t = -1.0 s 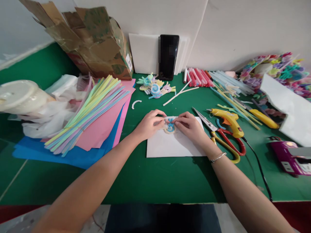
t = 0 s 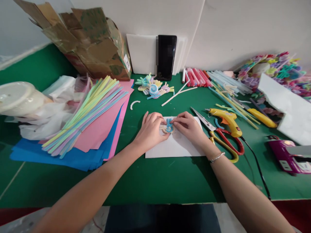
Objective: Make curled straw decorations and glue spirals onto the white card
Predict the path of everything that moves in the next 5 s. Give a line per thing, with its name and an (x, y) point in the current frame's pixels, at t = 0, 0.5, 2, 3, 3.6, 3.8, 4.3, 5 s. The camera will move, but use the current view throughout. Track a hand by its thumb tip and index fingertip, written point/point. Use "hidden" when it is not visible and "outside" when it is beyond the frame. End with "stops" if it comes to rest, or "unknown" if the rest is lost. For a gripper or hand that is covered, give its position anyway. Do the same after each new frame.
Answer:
purple straw: hidden hidden hidden hidden hidden hidden (99, 115) (204, 107)
left hand: (167, 132)/(165, 126) (167, 133)/(166, 124) (166, 131)/(168, 123) (158, 115)/(158, 117) (100, 115)/(99, 111) (96, 112)/(98, 111) (103, 115)/(103, 113) (162, 122)/(168, 123)
right hand: (174, 123)/(169, 123) (174, 124)/(170, 124) (177, 130)/(179, 122) (182, 123)/(181, 121) (191, 116)/(188, 118) (178, 119)/(174, 120) (100, 93)/(103, 108) (218, 100)/(205, 106)

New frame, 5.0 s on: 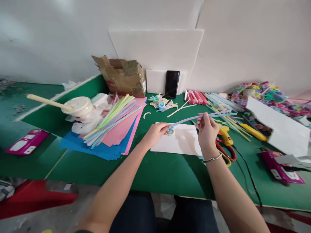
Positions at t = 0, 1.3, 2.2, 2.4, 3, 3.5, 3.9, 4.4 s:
purple straw: (197, 117) (190, 124) (171, 132) (171, 133) (170, 132) (169, 132) (170, 137) (176, 146)
light blue straw: (207, 116) (184, 124) stops
left hand: (168, 127)/(172, 128) (171, 129)/(172, 128) (171, 130)/(168, 129) (170, 129)/(169, 125) (166, 122)/(167, 121) (165, 121)/(166, 121) (167, 123)/(167, 124) (170, 126)/(170, 127)
right hand: (205, 112)/(198, 117) (202, 113)/(196, 116) (171, 129)/(172, 138) (171, 130)/(172, 139) (170, 130)/(171, 140) (169, 131)/(171, 141) (171, 129)/(168, 137) (170, 129)/(172, 140)

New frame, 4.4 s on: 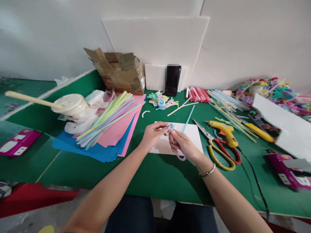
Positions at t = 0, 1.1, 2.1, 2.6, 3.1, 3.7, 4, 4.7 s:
purple straw: (177, 149) (162, 123) (165, 122) (165, 122) (165, 121) (164, 121) (170, 120) (191, 122)
left hand: (171, 127)/(170, 128) (151, 114)/(150, 115) (153, 114)/(151, 116) (152, 114)/(150, 116) (152, 114)/(151, 116) (152, 114)/(150, 116) (157, 117)/(155, 117) (174, 128)/(172, 128)
right hand: (171, 130)/(172, 141) (174, 128)/(169, 135) (175, 129)/(172, 122) (176, 129)/(171, 122) (178, 127)/(174, 124) (178, 127)/(172, 124) (184, 123)/(179, 120) (178, 124)/(176, 125)

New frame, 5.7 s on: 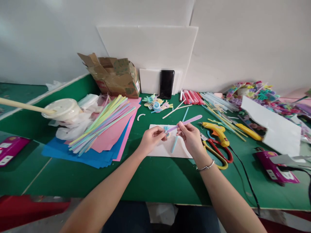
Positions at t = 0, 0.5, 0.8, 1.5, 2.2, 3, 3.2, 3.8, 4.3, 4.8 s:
purple straw: (184, 124) (181, 125) (180, 125) (181, 125) (182, 126) (182, 126) (183, 125) (182, 140) (183, 132) (182, 127)
left hand: (167, 133)/(165, 136) (166, 133)/(164, 136) (166, 132)/(163, 136) (166, 132)/(164, 135) (167, 132)/(165, 136) (166, 132)/(164, 136) (166, 132)/(163, 135) (166, 130)/(168, 126) (162, 130)/(163, 130) (164, 133)/(166, 133)
right hand: (179, 123)/(177, 126) (191, 117)/(190, 120) (196, 115)/(193, 117) (198, 117)/(197, 121) (201, 116)/(199, 122) (203, 116)/(199, 120) (203, 116)/(201, 121) (176, 133)/(173, 142) (171, 131)/(167, 130) (174, 125)/(171, 131)

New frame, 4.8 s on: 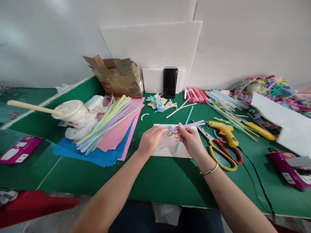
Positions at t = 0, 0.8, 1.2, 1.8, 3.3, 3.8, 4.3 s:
purple straw: (187, 126) (188, 128) (193, 130) (192, 127) (188, 120) (189, 122) (190, 123)
right hand: (178, 124)/(175, 130) (172, 128)/(172, 134) (171, 131)/(173, 135) (174, 128)/(178, 135) (180, 123)/(177, 129) (182, 124)/(177, 124) (182, 125)/(178, 125)

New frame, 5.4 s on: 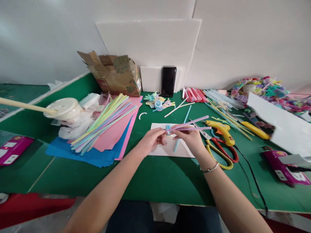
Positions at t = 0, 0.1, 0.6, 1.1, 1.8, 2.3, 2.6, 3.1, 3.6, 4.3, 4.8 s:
left hand: (166, 129)/(166, 135) (169, 132)/(168, 129) (164, 130)/(165, 133) (166, 135)/(164, 137) (168, 132)/(167, 132) (167, 134)/(164, 137) (170, 134)/(168, 128) (166, 130)/(164, 135) (169, 134)/(168, 128) (166, 130)/(163, 135) (167, 132)/(167, 129)
right hand: (171, 130)/(171, 129) (173, 129)/(174, 127) (172, 129)/(172, 129) (172, 132)/(171, 130) (175, 127)/(175, 128) (173, 129)/(173, 129) (175, 126)/(175, 127) (174, 127)/(174, 128) (176, 126)/(175, 128) (175, 126)/(174, 128) (178, 123)/(177, 126)

